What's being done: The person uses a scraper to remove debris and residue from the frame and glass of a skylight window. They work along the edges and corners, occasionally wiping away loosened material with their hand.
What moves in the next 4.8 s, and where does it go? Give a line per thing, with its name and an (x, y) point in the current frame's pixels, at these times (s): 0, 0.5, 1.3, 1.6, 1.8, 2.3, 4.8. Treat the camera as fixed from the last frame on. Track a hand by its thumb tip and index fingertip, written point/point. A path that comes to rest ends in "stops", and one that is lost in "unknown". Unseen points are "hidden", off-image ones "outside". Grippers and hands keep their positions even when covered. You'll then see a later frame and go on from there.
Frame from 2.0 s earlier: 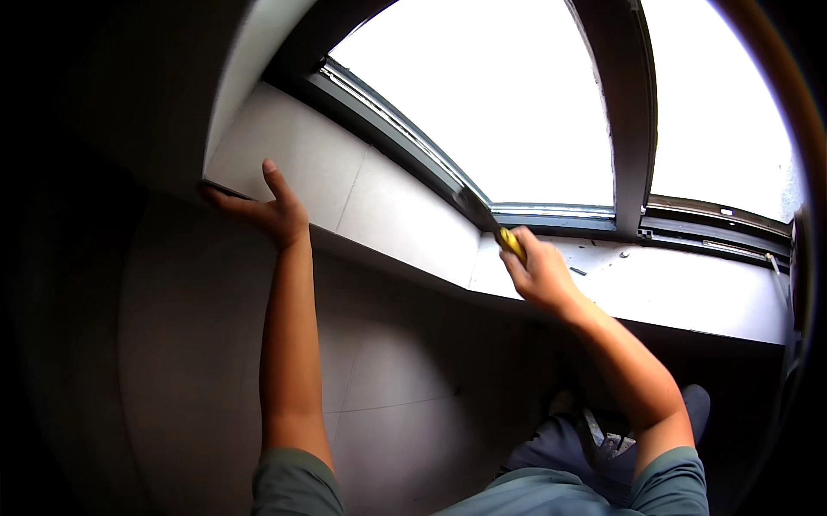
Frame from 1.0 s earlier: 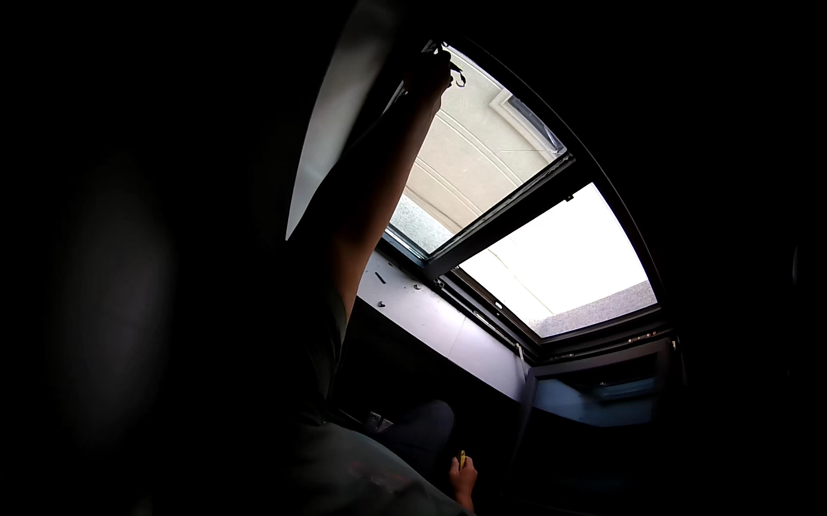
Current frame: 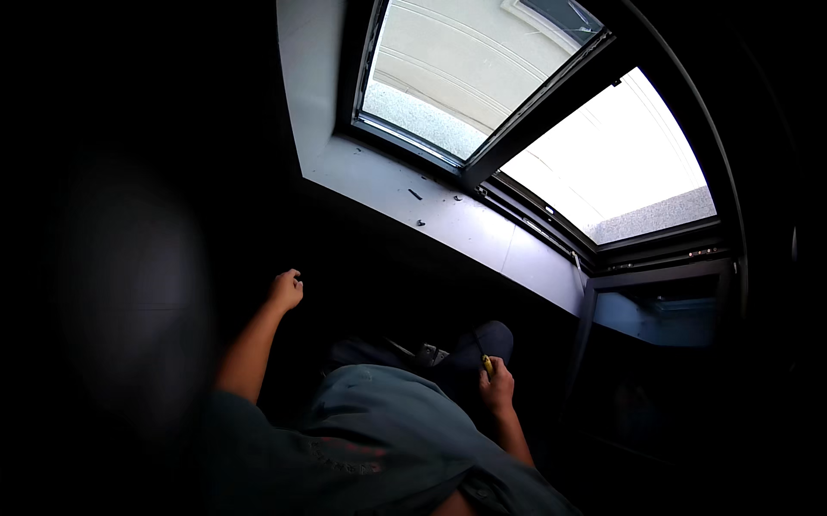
yellow-handled scraper: (485, 359) (511, 333) (531, 256) (541, 260) (551, 266) (549, 262) (526, 267)
left hand: (301, 282)/(299, 272) (384, 218)/(381, 199) (395, 171)/(367, 145) (401, 173)/(372, 147) (406, 176)/(377, 151) (409, 171)/(378, 148) (368, 186)/(343, 167)
right hand: (483, 369)/(489, 359) (512, 342)/(519, 341) (528, 268)/(539, 258) (535, 268)/(548, 263) (543, 271)/(555, 269) (542, 269)/(553, 264) (530, 278)/(537, 258)

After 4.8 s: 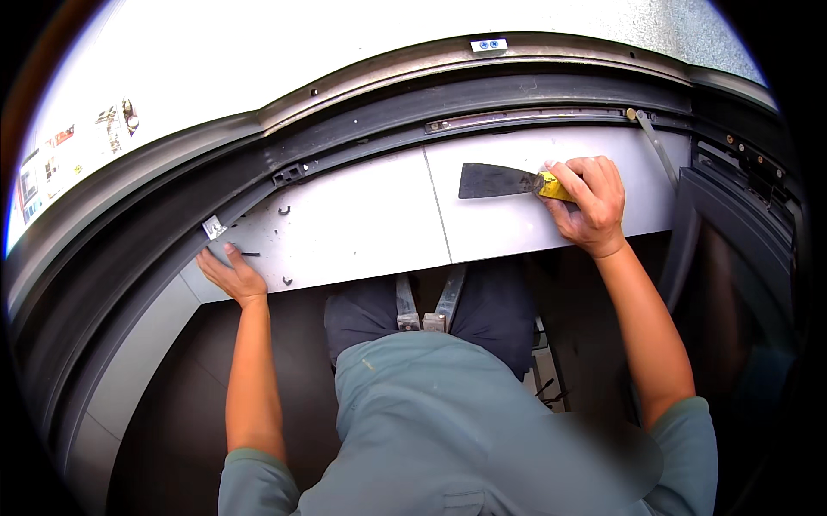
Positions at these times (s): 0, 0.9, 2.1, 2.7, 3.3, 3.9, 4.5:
yellow-handled scraper: (530, 183) (543, 154) (535, 170) (542, 169) (546, 180) (533, 194) (216, 39)
left hand: (229, 245)/(202, 244) (237, 235)/(201, 237) (242, 243)/(205, 245) (237, 246)/(214, 244) (165, 244)/(175, 238) (187, 249)/(202, 244) (203, 240)/(218, 238)
right hand: (551, 193)/(549, 162) (554, 168)/(563, 142) (548, 184)/(552, 140) (554, 181)/(555, 141) (553, 189)/(561, 158) (540, 202)/(538, 166) (235, 23)/(227, 19)

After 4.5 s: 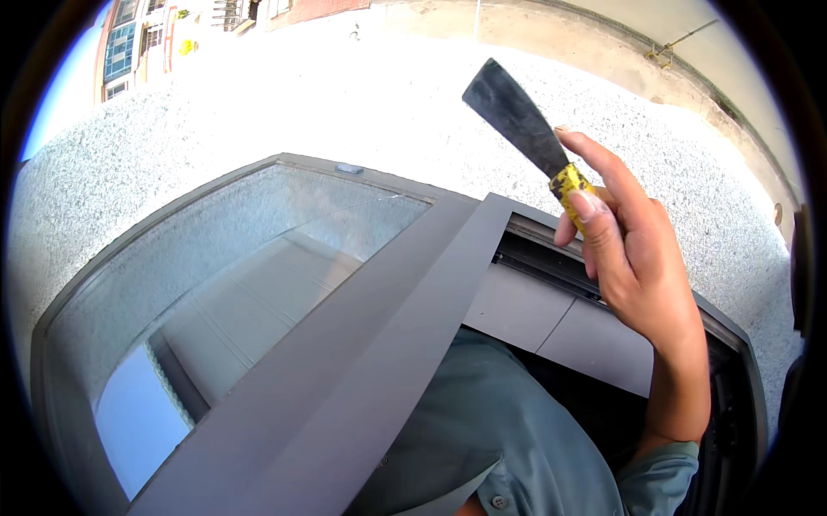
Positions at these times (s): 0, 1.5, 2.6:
yellow-handled scraper: (550, 160) (427, 182) (283, 147)
left hand: (347, 215)/(354, 210) (375, 231)/(380, 229) (339, 227)/(319, 210)
right hand: (588, 195)/(564, 135) (458, 184)/(447, 172) (306, 149)/(322, 155)

